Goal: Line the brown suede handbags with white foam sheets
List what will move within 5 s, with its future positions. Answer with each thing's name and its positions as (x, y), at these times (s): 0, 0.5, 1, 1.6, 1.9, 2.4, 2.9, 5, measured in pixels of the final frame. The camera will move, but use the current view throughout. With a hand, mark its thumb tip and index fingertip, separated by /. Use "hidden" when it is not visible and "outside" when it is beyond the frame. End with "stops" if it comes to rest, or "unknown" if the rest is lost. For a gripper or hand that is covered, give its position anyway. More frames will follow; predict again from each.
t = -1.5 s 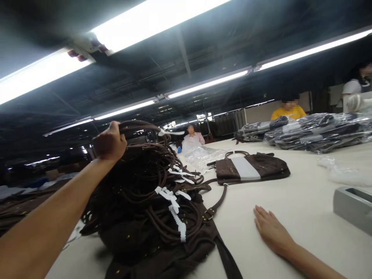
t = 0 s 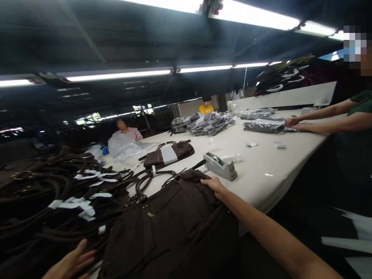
brown suede handbag: (169, 229) (157, 214) (163, 212) (167, 221) (161, 222) (157, 221) (161, 220) (163, 225)
right hand: (200, 181)/(201, 181) (198, 168)/(201, 170) (202, 225)/(195, 202) (204, 216)/(202, 208) (211, 217)/(209, 219) (207, 205)/(210, 206) (212, 203)/(203, 204) (204, 215)/(205, 200)

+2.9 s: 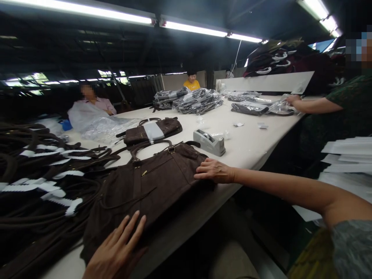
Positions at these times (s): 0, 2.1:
left hand: (137, 245)/(145, 219) (127, 238)/(140, 232)
right hand: (204, 175)/(195, 176) (196, 186)/(196, 173)

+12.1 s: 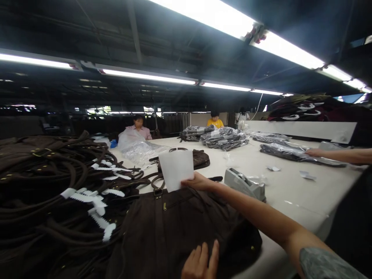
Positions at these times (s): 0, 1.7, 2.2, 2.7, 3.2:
brown suede handbag: (183, 229) (181, 236) stops
white foam sheet: (177, 169) (192, 230) (194, 234) (198, 245) (194, 241)
left hand: (205, 257)/(216, 244) (195, 232)/(193, 217) (210, 262)/(206, 233) outside/(214, 262) (185, 245)/(191, 255)
right hand: (181, 185)/(181, 185) (217, 254)/(201, 249) outside outside (203, 236)/(203, 248)

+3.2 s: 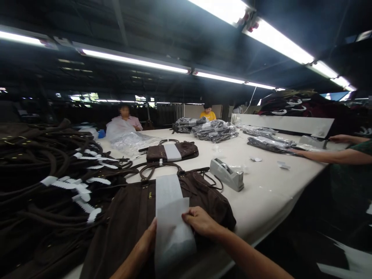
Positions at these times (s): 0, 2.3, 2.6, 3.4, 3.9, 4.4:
white foam sheet: (173, 221) (179, 212) (175, 211) (169, 211) (172, 212) (174, 211)
right hand: (181, 217)/(181, 226) (176, 228)/(180, 232) (180, 227)/(182, 229) (176, 209)/(176, 199) (177, 201)/(181, 203) (178, 199)/(180, 201)

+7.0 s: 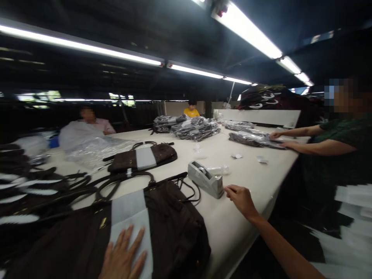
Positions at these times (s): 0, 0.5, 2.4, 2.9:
piece of clear tape: (223, 188) (137, 217) (138, 210) (138, 210)
piece of clear tape: hidden hidden (209, 171) (218, 171)
right hand: (222, 186)/(222, 193) (135, 206)/(135, 208) (210, 174)/(213, 175) (223, 175)/(223, 179)

